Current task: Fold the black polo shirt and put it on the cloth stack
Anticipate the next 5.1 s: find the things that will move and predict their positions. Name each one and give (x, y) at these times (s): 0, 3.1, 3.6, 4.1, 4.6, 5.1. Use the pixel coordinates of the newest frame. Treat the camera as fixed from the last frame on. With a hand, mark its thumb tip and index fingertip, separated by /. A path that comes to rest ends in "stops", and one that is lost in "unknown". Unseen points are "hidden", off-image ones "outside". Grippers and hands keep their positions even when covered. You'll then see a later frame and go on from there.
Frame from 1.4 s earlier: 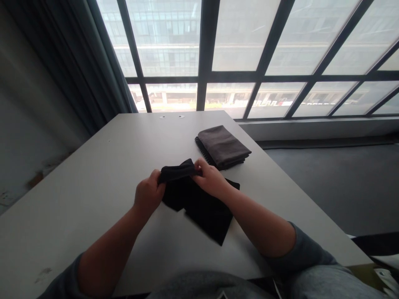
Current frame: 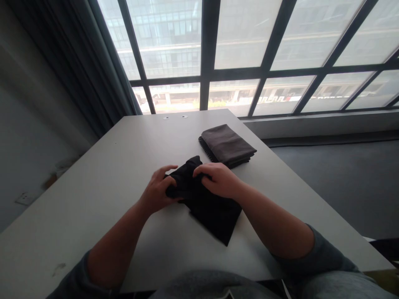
black garment: (203, 198) hidden (92, 182) (98, 166) (104, 152) (108, 147)
right hand: (204, 180)/(192, 179) (228, 162)/(226, 151) stops

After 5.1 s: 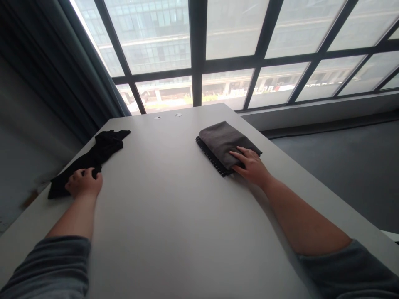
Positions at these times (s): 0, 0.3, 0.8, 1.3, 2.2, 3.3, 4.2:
black garment: (89, 161) (84, 169) stops
gray-brown garment: (228, 143) (229, 139) (246, 163) (209, 191) (179, 197) (189, 211) (190, 256)
black garment with white tag: hidden (267, 168) (267, 168) (267, 168) (267, 168) (267, 168) (247, 202)
left hand: (99, 171)/(93, 170) (128, 180)/(128, 174) (185, 190)/(182, 178) (200, 220)/(190, 184) (132, 184)/(134, 193) (150, 185)/(149, 185) (185, 209)/(184, 188)
right hand: (233, 164)/(230, 152) (245, 145)/(238, 145) (266, 136)/(260, 151) (224, 161)/(222, 152) (237, 173)/(242, 174) (216, 207)/(211, 200) (232, 161)/(226, 161)

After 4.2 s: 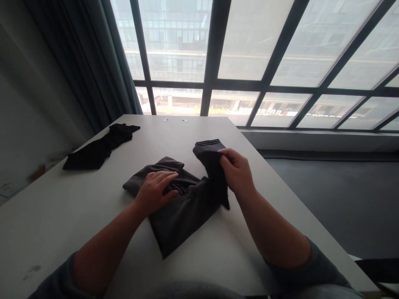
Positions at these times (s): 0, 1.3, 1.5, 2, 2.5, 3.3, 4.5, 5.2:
black garment with white tag: (215, 173) (200, 194) (197, 188) (182, 191) (179, 198) (181, 193) (184, 192) (182, 205)
left hand: (176, 192)/(178, 177) (163, 186)/(167, 177) (158, 181)/(160, 175) (153, 190)/(160, 182) (164, 206)/(160, 195) (158, 180)/(162, 179) (161, 190)/(163, 189) (156, 204)/(156, 207)
right hand: (217, 157)/(213, 158) (214, 163)/(220, 164) (218, 160)/(223, 162) (194, 191)/(188, 181) (195, 187)/(195, 187) (201, 174)/(196, 175) (198, 176)/(195, 177) (209, 190)/(212, 198)

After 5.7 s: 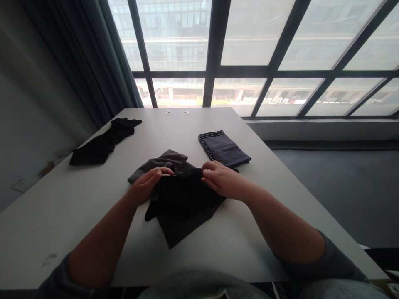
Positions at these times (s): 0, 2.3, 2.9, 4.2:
black garment with white tag: (182, 194) (109, 138) stops
navy garment with white trim: (226, 149) (226, 149) (228, 146) (197, 191)
right hand: (201, 179)/(207, 185) (220, 169)/(218, 168) (232, 156)/(227, 154) (230, 160)/(225, 164)

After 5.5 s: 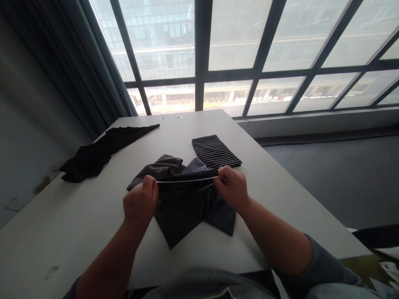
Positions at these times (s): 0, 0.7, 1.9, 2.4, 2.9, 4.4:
navy garment with white trim: (199, 193) (200, 196) (104, 85) (105, 141) stops
black and white striped garment: (216, 152) (216, 152) (216, 152) (216, 152) (212, 149) (195, 176)
left hand: (154, 182)/(153, 187) (179, 201)/(181, 188) (73, 76)/(73, 91) (97, 162)/(89, 160) (136, 171)/(136, 167) (173, 198)/(185, 184)
right hand: (216, 177)/(221, 182) (203, 185)/(196, 183) (219, 172)/(209, 171) (216, 168)/(213, 168) (225, 164)/(221, 162) (206, 182)/(200, 179)

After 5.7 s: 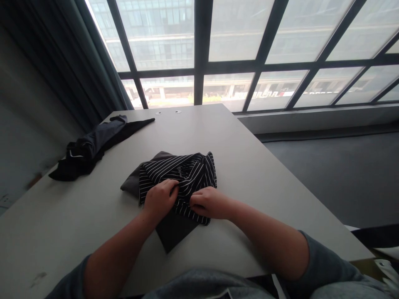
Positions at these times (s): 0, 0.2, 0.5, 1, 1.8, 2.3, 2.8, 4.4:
black and white striped garment: (184, 181) (183, 181) (184, 183) (180, 181) (186, 185) (184, 186) (186, 183) (107, 129)
left hand: (177, 187)/(180, 185) (179, 185)/(183, 185) (196, 215)/(200, 221) (195, 218)/(200, 220) (172, 191)/(179, 186) (169, 189)/(164, 195) (196, 219)/(207, 211) (112, 166)/(112, 165)
right hand: (192, 207)/(193, 210) (192, 204)/(187, 200) (205, 182)/(191, 172) (208, 196)/(204, 201) (222, 161)/(220, 159) (218, 180)/(214, 186) (210, 191)/(203, 198) (200, 191)/(193, 185)

